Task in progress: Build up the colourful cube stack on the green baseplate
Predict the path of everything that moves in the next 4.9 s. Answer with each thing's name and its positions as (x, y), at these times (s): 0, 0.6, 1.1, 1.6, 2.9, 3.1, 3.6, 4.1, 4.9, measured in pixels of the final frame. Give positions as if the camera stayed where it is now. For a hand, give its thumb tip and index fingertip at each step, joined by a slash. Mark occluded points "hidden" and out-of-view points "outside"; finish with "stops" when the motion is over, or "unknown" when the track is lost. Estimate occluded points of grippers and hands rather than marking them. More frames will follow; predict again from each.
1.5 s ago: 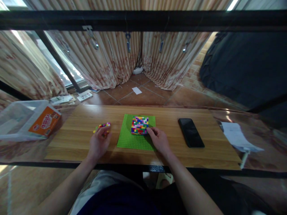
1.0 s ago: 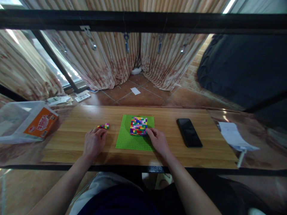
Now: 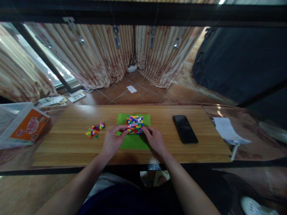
left hand: (128, 131)/(128, 130) (129, 130)/(126, 126) (115, 129)/(113, 126) (113, 135)/(114, 136) (125, 130)/(125, 126) (125, 131)/(125, 125) (128, 126)/(126, 124) (128, 126)/(126, 124) (125, 121)/(128, 119)

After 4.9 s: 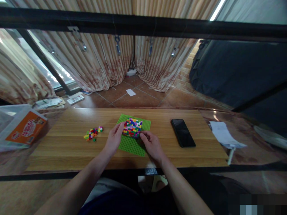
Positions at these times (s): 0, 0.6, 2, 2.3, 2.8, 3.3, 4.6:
green baseplate with colourful cube stack: (133, 134) (135, 140) stops
left hand: (124, 124)/(127, 123) (120, 121)/(129, 120) (90, 136)/(88, 131) (86, 138)/(87, 135) (89, 139)/(88, 136) (90, 138)/(88, 138) (85, 133)/(85, 132)
right hand: (140, 134)/(138, 136) (154, 129)/(149, 128) (147, 132)/(145, 127) (147, 131)/(144, 128) (146, 132)/(144, 128) (145, 132)/(144, 128) (144, 133)/(144, 128)

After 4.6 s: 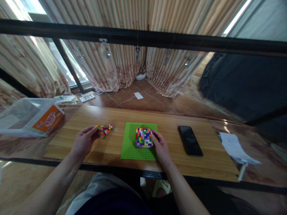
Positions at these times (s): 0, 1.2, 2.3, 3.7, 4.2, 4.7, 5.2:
small orange brick: hidden (100, 128) (131, 127) (152, 134) (154, 134) (154, 134) (156, 133)
left hand: (98, 128)/(98, 128) (100, 130)/(101, 127) (128, 128)/(131, 128) (146, 135)/(147, 132) (137, 127)/(140, 127) (138, 128)/(141, 130) (138, 127)/(141, 130)
right hand: (151, 135)/(151, 131) (151, 135)/(151, 131) (151, 135)/(151, 131) (152, 137)/(150, 138) (156, 135)/(153, 137) (155, 135)/(153, 138) (157, 134)/(156, 135)

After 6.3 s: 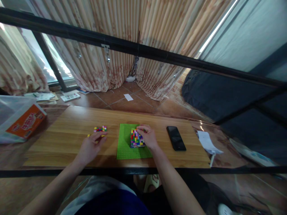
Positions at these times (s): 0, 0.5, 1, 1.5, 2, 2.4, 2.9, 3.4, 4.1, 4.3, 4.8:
small lime green brick: (104, 138) (104, 138) (104, 138) (104, 138) (106, 140) (121, 144) (142, 128) (139, 129) stops
left hand: (106, 137)/(108, 135) (90, 140)/(92, 138) (81, 138)/(84, 137) (88, 142)/(90, 136) stops
right hand: (138, 130)/(137, 129) (134, 130)/(135, 129) (135, 130)/(135, 130) (107, 141)/(106, 139) (105, 142)/(105, 142) (122, 145)/(120, 142) (143, 129)/(141, 128) (139, 129)/(137, 129) stops

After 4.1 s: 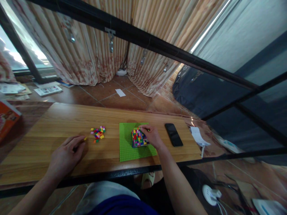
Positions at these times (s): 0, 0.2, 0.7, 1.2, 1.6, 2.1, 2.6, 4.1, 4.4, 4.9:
small yellow brick: (102, 137) (102, 137) (102, 137) (102, 137) (102, 136) (107, 144) (141, 136) (135, 130) stops
right hand: (141, 128)/(138, 128) (141, 129)/(138, 128) (140, 129)/(137, 128) (117, 139)/(114, 139) (101, 138)/(103, 138) (107, 147)/(104, 145) (142, 138)/(139, 134) (136, 132)/(134, 132) stops

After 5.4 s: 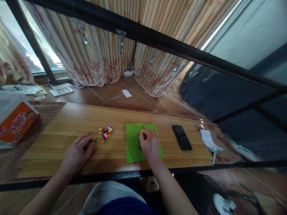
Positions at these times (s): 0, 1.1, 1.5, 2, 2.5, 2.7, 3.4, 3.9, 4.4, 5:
pile of small colourful bricks: (106, 133) (106, 133) hidden hidden hidden (112, 145) stops
small yellow brick: (100, 129) (100, 129) (100, 129) (100, 134) (102, 134) (110, 139) hidden hidden hidden hidden
right hand: (143, 133)/(140, 135) (99, 135)/(98, 128) (102, 149)/(100, 142) (103, 138)/(99, 134) (102, 134)/(99, 136) (109, 135)/(108, 135) (123, 143)/(122, 140) (145, 138)/(144, 137) (150, 136)/(148, 134) (146, 132)/(141, 131)

